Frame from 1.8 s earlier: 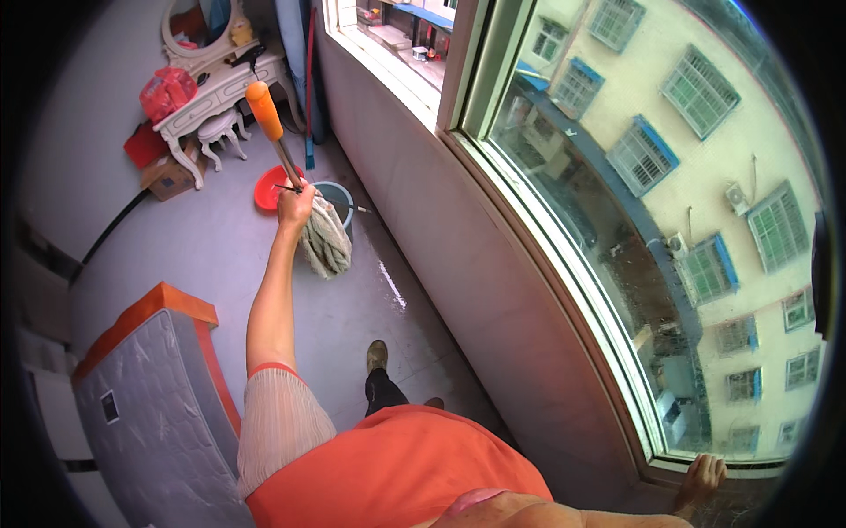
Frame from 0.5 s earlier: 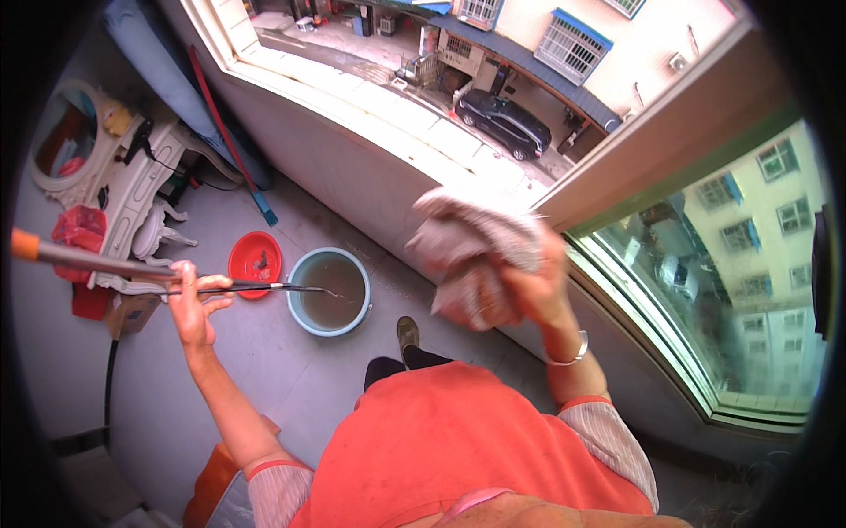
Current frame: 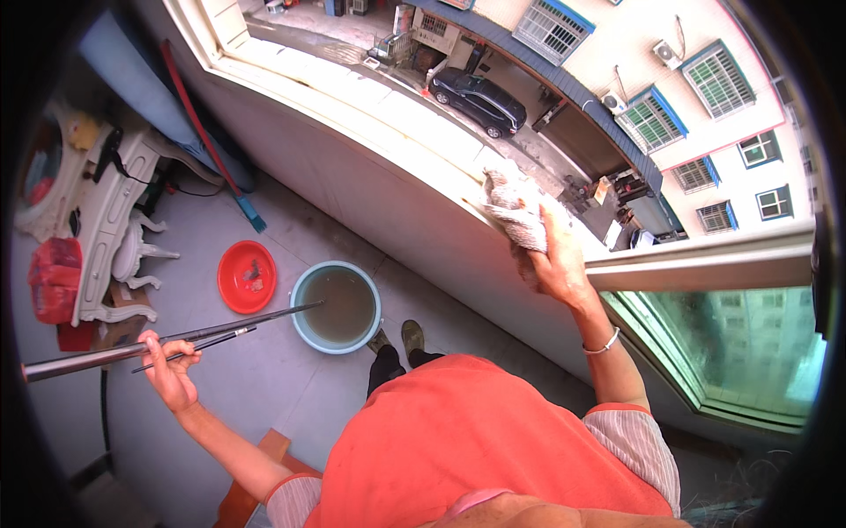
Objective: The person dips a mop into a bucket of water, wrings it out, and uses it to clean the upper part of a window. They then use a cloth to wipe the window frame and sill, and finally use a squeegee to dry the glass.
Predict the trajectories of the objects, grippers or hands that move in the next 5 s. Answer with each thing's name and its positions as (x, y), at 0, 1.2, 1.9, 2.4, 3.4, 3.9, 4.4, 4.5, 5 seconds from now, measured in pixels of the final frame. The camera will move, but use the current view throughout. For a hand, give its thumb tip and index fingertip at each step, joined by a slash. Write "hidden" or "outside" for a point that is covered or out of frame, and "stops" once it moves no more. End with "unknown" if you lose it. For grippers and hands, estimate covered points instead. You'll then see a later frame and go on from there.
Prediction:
metal mop pole with orange grip: (172, 343) (154, 358) (174, 398) (149, 368) (148, 345) (145, 347) (150, 369) (154, 371) (159, 375)
grey cleaning cloth: (516, 214) (392, 158) (235, 76) (334, 105) (286, 105) (284, 106) (293, 106) (294, 106) (302, 108)
thin black brush: (198, 348) (188, 357) (207, 387) (197, 357) (194, 344) (193, 342) (197, 360) (201, 361) (204, 362)
left hand: (147, 340)/(155, 328) (145, 355)/(153, 348) (162, 401)/(168, 395) (156, 356)/(165, 349) (179, 322)/(183, 320) (175, 321)/(179, 321) (176, 342)/(182, 342) (180, 344)/(186, 343) (182, 348)/(188, 347)
right hand: (526, 240)/(539, 199) (389, 167)/(390, 136) (232, 76)/(227, 64) (336, 59)/(326, 60) (237, 63)/(243, 45) (230, 61)/(228, 57) (232, 70)/(236, 62) (243, 73)/(246, 66) (235, 70)/(231, 66)

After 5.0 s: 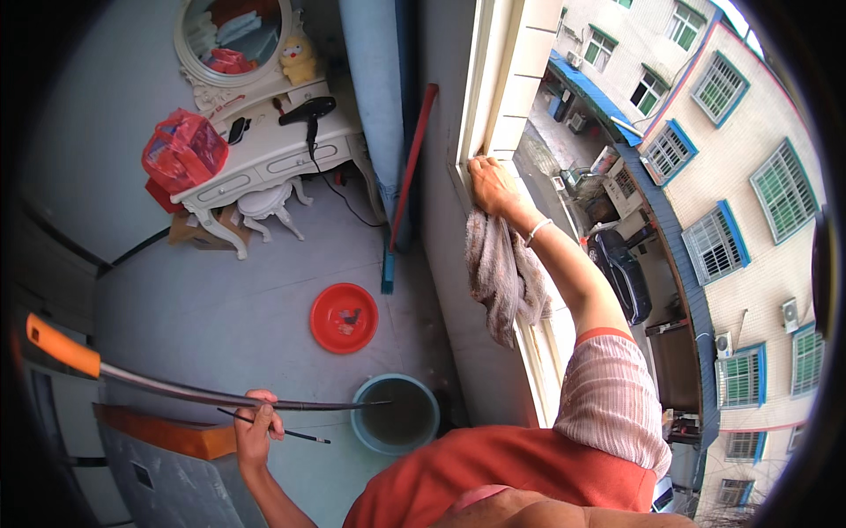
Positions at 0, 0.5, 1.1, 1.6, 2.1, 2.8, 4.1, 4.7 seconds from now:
metal mop pole with orange grip: (227, 400) (221, 419) (228, 413) (230, 417) (230, 410) (232, 385) (421, 269) (509, 249)
grey cleaning cloth: (505, 271) (506, 277) (508, 271) (510, 271) (491, 262) (495, 264) (496, 253) (514, 260)
thin black brush: (278, 428) (269, 443) (272, 437) (273, 441) (273, 435) (281, 419) (497, 184) (489, 181)
left hand: (267, 403)/(271, 402) (255, 419)/(261, 416) (258, 413)/(264, 410) (257, 416)/(264, 414) (259, 410)/(265, 408) (273, 390)/(278, 389) (435, 300)/(438, 300) (499, 279)/(497, 249)
right hand: (474, 178)/(473, 167) (478, 185)/(477, 174) (489, 173)/(484, 168) (489, 178)/(492, 166) (469, 162)/(476, 153) (454, 178)/(474, 134) (521, 197)/(518, 197) (496, 200)/(497, 195)

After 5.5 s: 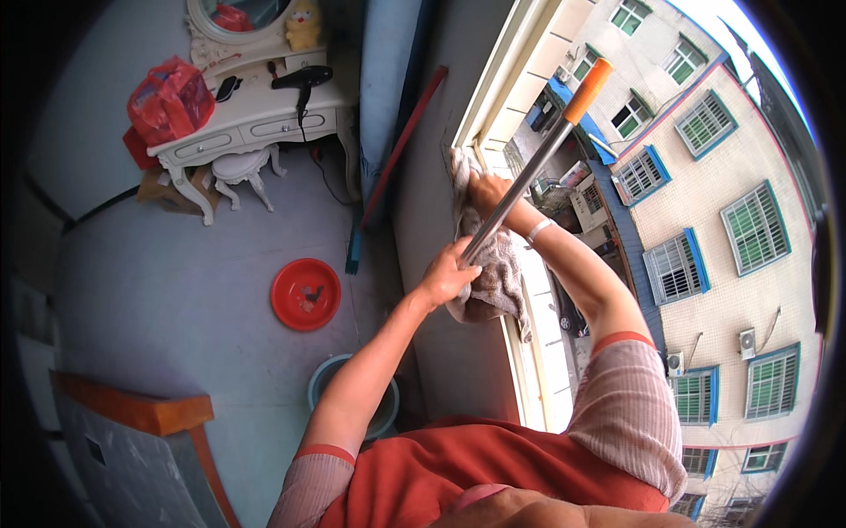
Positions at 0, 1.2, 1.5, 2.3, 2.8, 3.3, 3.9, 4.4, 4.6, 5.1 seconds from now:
metal mop pole with orange grip: (484, 235) (532, 485) (516, 510) (533, 463) (530, 455) (527, 458) (426, 342) (237, 368) (283, 394) (351, 312)
grey cleaning cloth: (494, 264) (530, 425) (538, 465) (527, 487) (531, 489) (531, 481) (492, 388) (329, 414) (359, 423) (431, 446)
thin black brush: hidden (541, 426) (546, 470) (550, 525) outside (537, 506) (478, 476) (429, 445) (409, 409) (479, 451)
left hand: (481, 270)/(485, 241) (516, 483)/(526, 480) (506, 503)/(518, 499) (523, 460)/(538, 449) (521, 460)/(533, 451) (524, 453)/(538, 441) (466, 382)/(480, 347) (295, 388)/(300, 371) (340, 423)/(348, 401) (405, 368)/(416, 343)
right hand: (476, 187)/(478, 182) (543, 437)/(541, 398) (541, 485)/(552, 457) outside outside outside/(540, 511) (471, 435)/(478, 425) (430, 461)/(426, 449) (415, 442)/(418, 417) (454, 468)/(443, 463)

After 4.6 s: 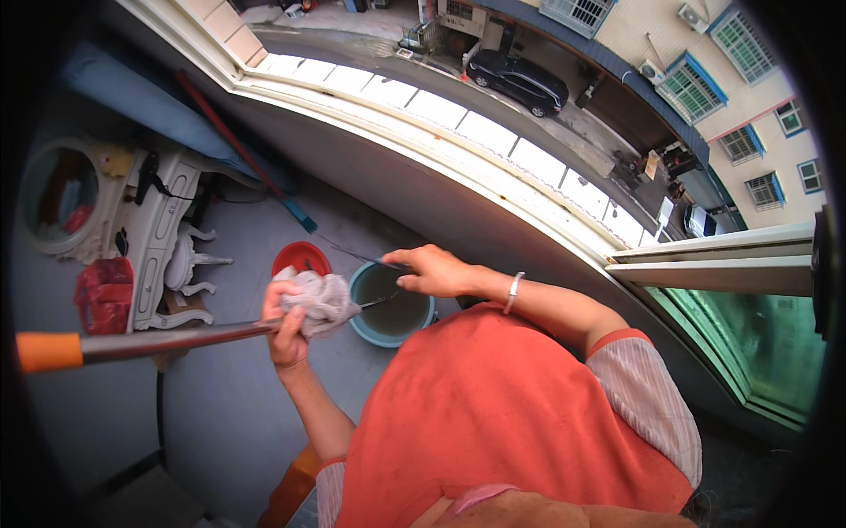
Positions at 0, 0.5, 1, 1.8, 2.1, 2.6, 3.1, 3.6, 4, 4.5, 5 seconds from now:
metal mop pole with orange grip: (251, 329) (246, 235) (337, 165) (282, 152) stops
grey cleaning cloth: (317, 300) (400, 268) (499, 249) (464, 183) (474, 174) (464, 171) (444, 148) (451, 147) (394, 120) (413, 146) (372, 148)
thin black brush: (370, 260) (435, 233) (534, 196) (630, 167) (564, 181) (476, 181) (430, 158) (425, 152) (423, 152) (420, 153) (336, 121)
left hand: (300, 311)/(294, 292) (306, 228)/(305, 208) (375, 197)/(358, 187) (385, 50)/(382, 59) (384, 111)/(365, 108) (387, 145)/(376, 133) (394, 145)/(389, 135) (407, 143)/(389, 131) (353, 130)/(344, 123) (404, 167)/(376, 147) (317, 107)/(303, 88)
right hand: (403, 281)/(386, 260) (444, 271)/(436, 276) (532, 265)/(513, 259) (596, 195)/(592, 192) (561, 196)/(564, 166) (533, 214)/(513, 190) (450, 170)/(444, 163) (447, 168)/(445, 165) (387, 150)/(392, 152) (439, 165)/(424, 151) (355, 121)/(354, 122)

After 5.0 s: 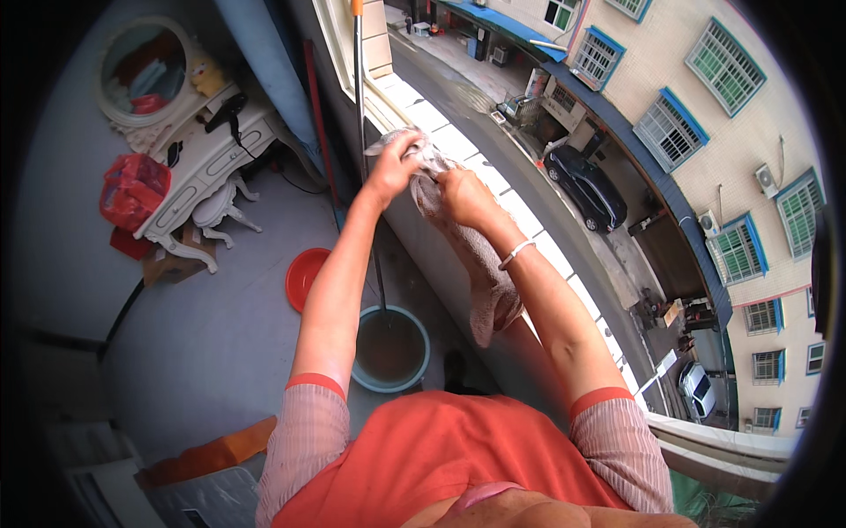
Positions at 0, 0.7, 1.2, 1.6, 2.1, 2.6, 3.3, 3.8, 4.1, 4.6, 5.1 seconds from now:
grey cleaning cloth: (452, 218) (472, 220) (476, 214) (472, 211) (581, 371) (597, 419) (602, 227) (572, 290) (542, 318) (554, 326) (546, 322)
thin black brush: (434, 176) (467, 214) (455, 203) (518, 293) (585, 408) (581, 469) (505, 367) (637, 343) (610, 354) (607, 414) (598, 441)
left hand: (424, 154)/(420, 128) (453, 187)/(441, 179) (451, 182)/(438, 168) (462, 203)/(449, 188) (565, 397)/(573, 369) (583, 435)/(598, 412) (603, 196)/(621, 180) (485, 130)/(482, 109) (490, 224)/(493, 191) (522, 279)/(527, 261) (510, 250)/(506, 204)
right hand: (450, 186)/(448, 185) (483, 242)/(486, 236) (463, 222)/(466, 220) (478, 247)/(480, 240) (592, 437)/(593, 420) (555, 494)/(573, 481) (499, 377)/(500, 361) (638, 375)/(643, 368) (597, 393)/(601, 384) (599, 457)/(611, 427) (592, 441)/(587, 435)

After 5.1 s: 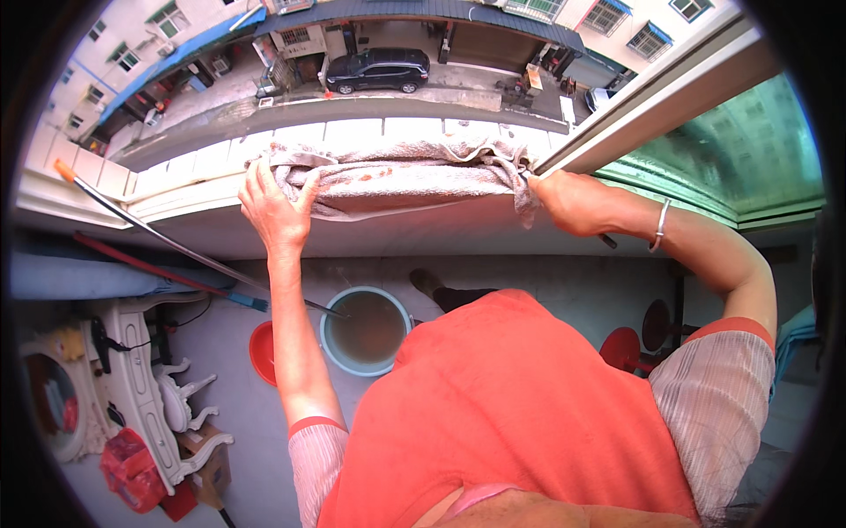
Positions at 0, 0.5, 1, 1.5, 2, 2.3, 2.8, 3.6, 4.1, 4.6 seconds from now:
grey cleaning cloth: (399, 178) (386, 176) (317, 180) (480, 172) (268, 187) (201, 197) (144, 221) (181, 176) (310, 133) (477, 179)
thin black brush: (562, 201) (511, 179) (344, 158) (546, 187) (286, 170) hidden hidden hidden (382, 168) (509, 246)
left hand: (316, 173)/(272, 152) (312, 168)/(276, 150) (306, 165)/(277, 155) (451, 180)/(433, 143) (238, 193)/(215, 176) (188, 211)/(163, 200) (174, 209)/(151, 235) (204, 200)/(181, 186) (330, 139)/(315, 124) (423, 146)/(456, 115)
right hand: (557, 206)/(548, 207) (486, 187)/(481, 185) (375, 179)/(362, 177) (532, 191)/(524, 186) (302, 180)/(297, 179) (230, 191)/(229, 192) (162, 207)/(166, 205) (222, 184)/(228, 183) (408, 180)/(386, 160) (490, 244)/(481, 230)

